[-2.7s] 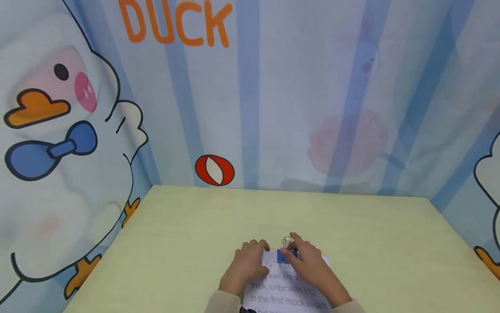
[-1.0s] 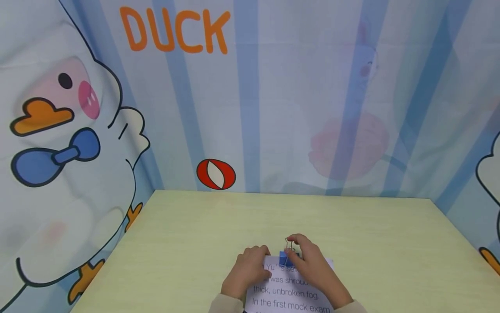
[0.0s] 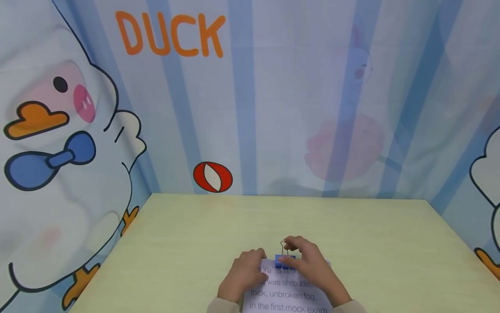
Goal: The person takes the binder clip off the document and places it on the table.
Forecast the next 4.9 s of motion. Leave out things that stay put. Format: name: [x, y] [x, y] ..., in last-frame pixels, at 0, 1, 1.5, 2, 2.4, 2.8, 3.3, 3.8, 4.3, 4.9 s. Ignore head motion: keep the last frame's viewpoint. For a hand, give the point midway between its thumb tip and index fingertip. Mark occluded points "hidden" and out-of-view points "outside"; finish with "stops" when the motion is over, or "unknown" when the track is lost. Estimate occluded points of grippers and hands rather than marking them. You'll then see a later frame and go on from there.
blue binder clip: [285, 261] [285, 260] [286, 257] [285, 256] [286, 252] [287, 253] [288, 253] [293, 253] [297, 255] [306, 253]
right hand: [277, 241] [276, 239] [277, 237] [277, 235] [279, 233] [280, 231] [284, 226] [287, 225] [289, 225] [298, 224]

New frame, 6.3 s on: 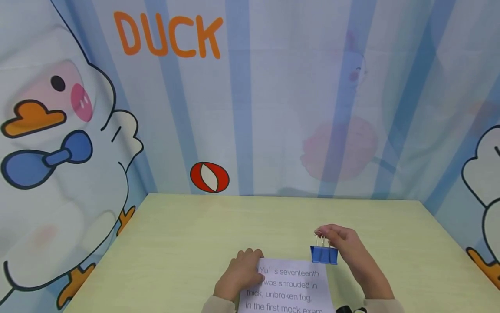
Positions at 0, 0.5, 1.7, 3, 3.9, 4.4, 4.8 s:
blue binder clip: [324, 255] [329, 255] [346, 254] [354, 257] [353, 262] [353, 265] [352, 266]
right hand: [313, 224] [316, 225] [331, 223] [340, 227] [338, 232] [336, 236] [337, 238]

